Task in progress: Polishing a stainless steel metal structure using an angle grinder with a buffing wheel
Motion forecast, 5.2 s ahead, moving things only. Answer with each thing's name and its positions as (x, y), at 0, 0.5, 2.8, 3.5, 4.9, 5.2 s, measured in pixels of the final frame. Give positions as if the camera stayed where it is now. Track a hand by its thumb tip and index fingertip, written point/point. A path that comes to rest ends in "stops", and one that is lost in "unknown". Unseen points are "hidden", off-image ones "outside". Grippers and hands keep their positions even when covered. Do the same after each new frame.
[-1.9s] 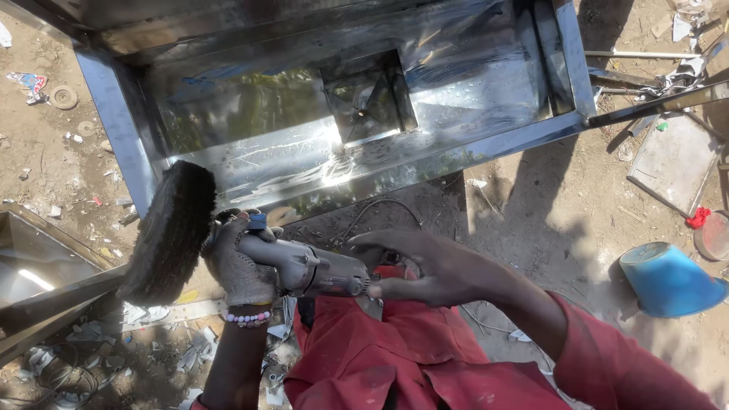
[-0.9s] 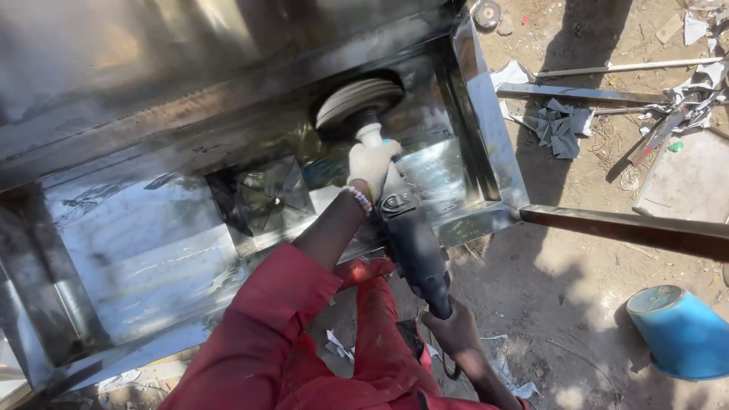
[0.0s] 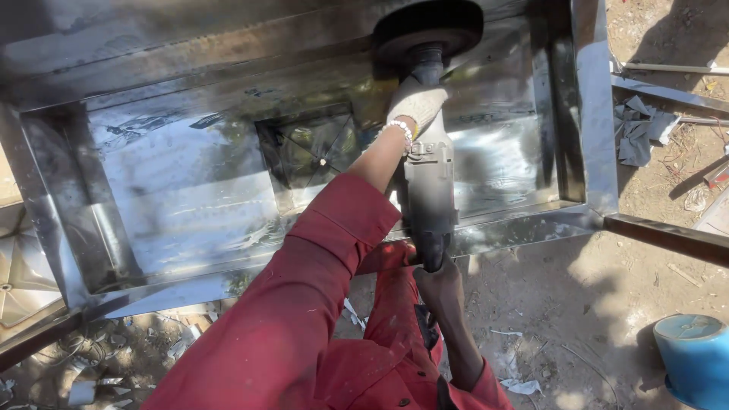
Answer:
angle grinder with buffing wheel: (429, 159) (262, 183) (308, 172) (269, 195) (313, 195) (303, 197)
left hand: (447, 98)/(431, 96) (267, 110)/(253, 109) (300, 114)/(298, 105) (275, 148)/(272, 146) (315, 147)/(303, 145) (298, 142)/(288, 139)
right hand: (419, 272)/(416, 261) (272, 295)/(282, 281) (340, 283)/(342, 271) (302, 299)/(311, 294) (331, 310)/(335, 296) (359, 307)/(361, 293)

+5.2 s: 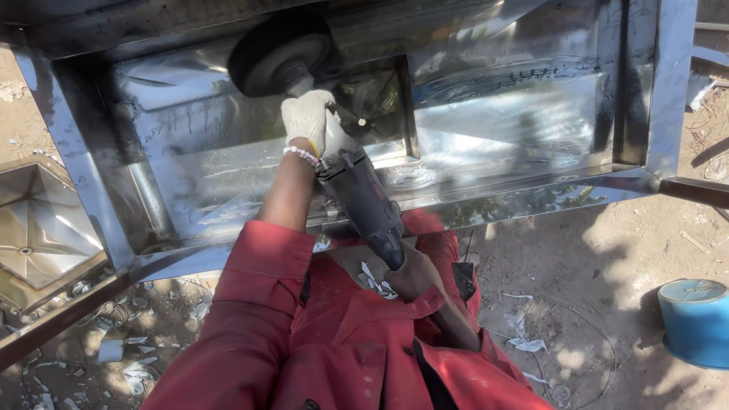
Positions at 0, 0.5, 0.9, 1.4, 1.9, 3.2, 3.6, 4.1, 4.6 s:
angle grinder with buffing wheel: (342, 165) (555, 135) (516, 136) (270, 163) (319, 154) (301, 142) (217, 152) (373, 135) (569, 103)
left hand: (338, 108)/(327, 104) (578, 67)/(566, 78) (535, 64)/(510, 69) (257, 104)/(248, 107) (311, 92)/(298, 96) (298, 73)/(295, 77) (189, 91)/(196, 98) (358, 70)/(354, 83) (614, 6)/(592, 9)
right hand: (396, 273)/(396, 260) (528, 262)/(538, 259) (512, 258)/(517, 253) (330, 258)/(335, 247) (375, 256)/(376, 233) (311, 252)/(320, 240) (279, 260)/(287, 229) (411, 247)/(421, 218) (546, 231)/(549, 216)

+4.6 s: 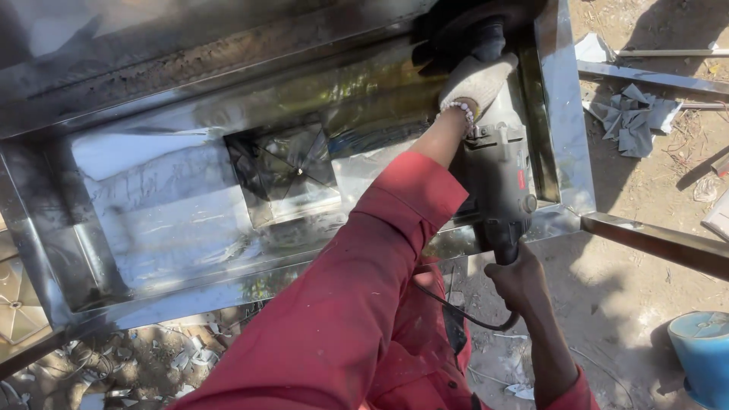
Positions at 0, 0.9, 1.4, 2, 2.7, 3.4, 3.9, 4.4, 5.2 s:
angle grinder with buffing wheel: (497, 142) (191, 229) (319, 207) (176, 225) (177, 220) (300, 214) (202, 206) (301, 214) (271, 200)
left hand: (512, 54)/(506, 55) (168, 171)/(158, 185) (281, 145)/(274, 154) (141, 181)/(139, 193) (115, 190)/(126, 204) (230, 164)/(240, 175) (162, 163)/(165, 176) (240, 170)/(262, 178) (215, 147)/(225, 155)
right hand: (495, 271)/(502, 254) (268, 313)/(279, 281) (379, 314)/(388, 290) (283, 292)/(285, 277) (285, 269)/(286, 248) (390, 313)/(400, 290) (290, 281)/(291, 266) (388, 314)/(388, 283) (349, 289)/(357, 261)

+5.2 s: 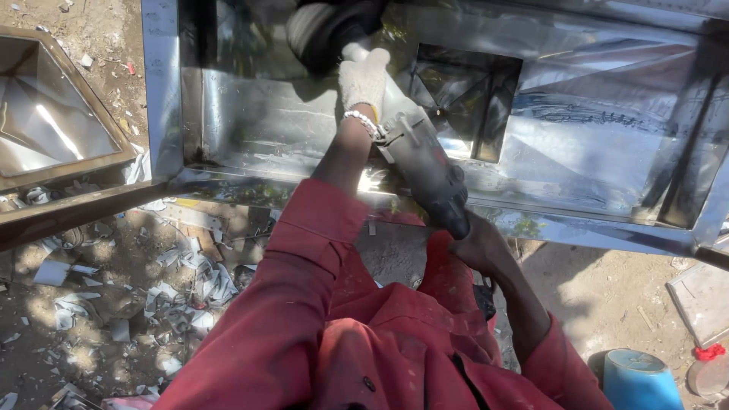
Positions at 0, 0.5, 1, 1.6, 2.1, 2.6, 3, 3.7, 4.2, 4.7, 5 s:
angle grinder with buffing wheel: (401, 133) (371, 134) (321, 161) (342, 169) (342, 190) (335, 194) (313, 192) (299, 210) (286, 225) (322, 239) (289, 236)
left hand: (382, 56)/(361, 68) (352, 61)/(325, 75) (322, 101)/(302, 108) (353, 111)/(334, 107) (348, 126)/(327, 125) (341, 135)/(319, 135) (317, 134)/(294, 133) (301, 153)/(292, 167) (295, 188)/(291, 187) (319, 198)/(310, 192) (290, 196)/(288, 193)
right hand: (446, 245)/(450, 222) (424, 250)/(421, 222) (386, 282)/(382, 259) (373, 294)/(378, 277) (363, 312)/(372, 288) (348, 322)/(362, 304) (340, 325)/(346, 300) (336, 349)/(342, 325) (320, 389)/(321, 367) (342, 384)/(360, 384) (301, 405)/(325, 398)

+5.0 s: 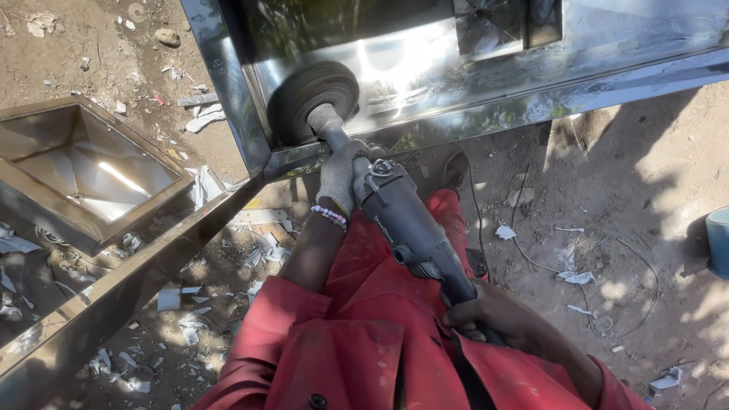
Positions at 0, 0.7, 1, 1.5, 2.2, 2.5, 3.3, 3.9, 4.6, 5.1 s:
angle grinder with buffing wheel: (382, 186) (507, 186) (438, 190) (447, 179) (364, 179) (479, 173) (462, 167) (366, 170) (378, 157) (485, 143)
left hand: (370, 149)/(363, 150) (502, 139)/(496, 137) (431, 144)/(423, 140) (455, 130)/(434, 137) (359, 139)/(348, 145) (471, 127)/(462, 133) (448, 121)/(433, 129) (366, 127)/(359, 135) (369, 124)/(362, 129) (481, 89)/(459, 104)
right hand: (447, 324)/(466, 313) (523, 335)/(529, 327) (485, 313)/(491, 307) (495, 299)/(502, 298) (448, 283)/(446, 272) (528, 306)/(534, 295) (524, 294)/(528, 281) (446, 266)/(442, 248) (462, 262)/(460, 241) (536, 275)/(540, 263)

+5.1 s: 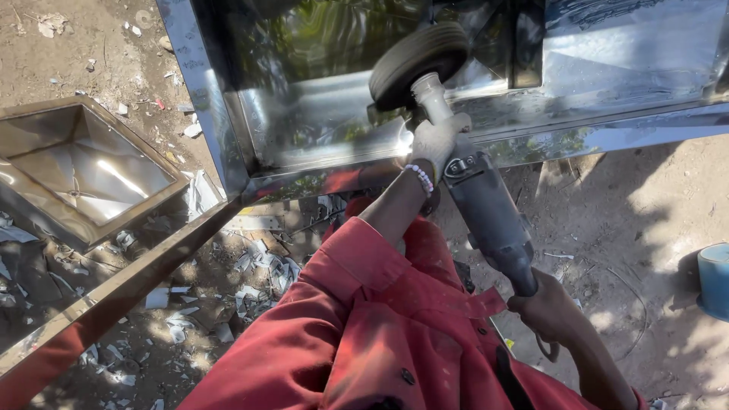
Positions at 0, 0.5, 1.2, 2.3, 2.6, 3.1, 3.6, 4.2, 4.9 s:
angle grinder with buffing wheel: (467, 173) (386, 171) (342, 161) (424, 199) (515, 208) (699, 185) (572, 185) (601, 186) (512, 177)
left hand: (464, 123)/(446, 131) (385, 126)/(371, 132) (348, 130)/(345, 128) (430, 157)/(407, 160) (521, 159)/(498, 161) outside/(702, 152) (595, 138)/(553, 143) (629, 138)/(576, 146) (534, 137)/(491, 144)
right hand: (508, 307)/(513, 295) (448, 282)/(452, 260) (418, 266)/(419, 232) (494, 337)/(487, 312) (550, 345)/(568, 334) (663, 321)/(682, 321) (616, 315)/(602, 292) (626, 314)/(629, 304) (590, 291)/(579, 273)

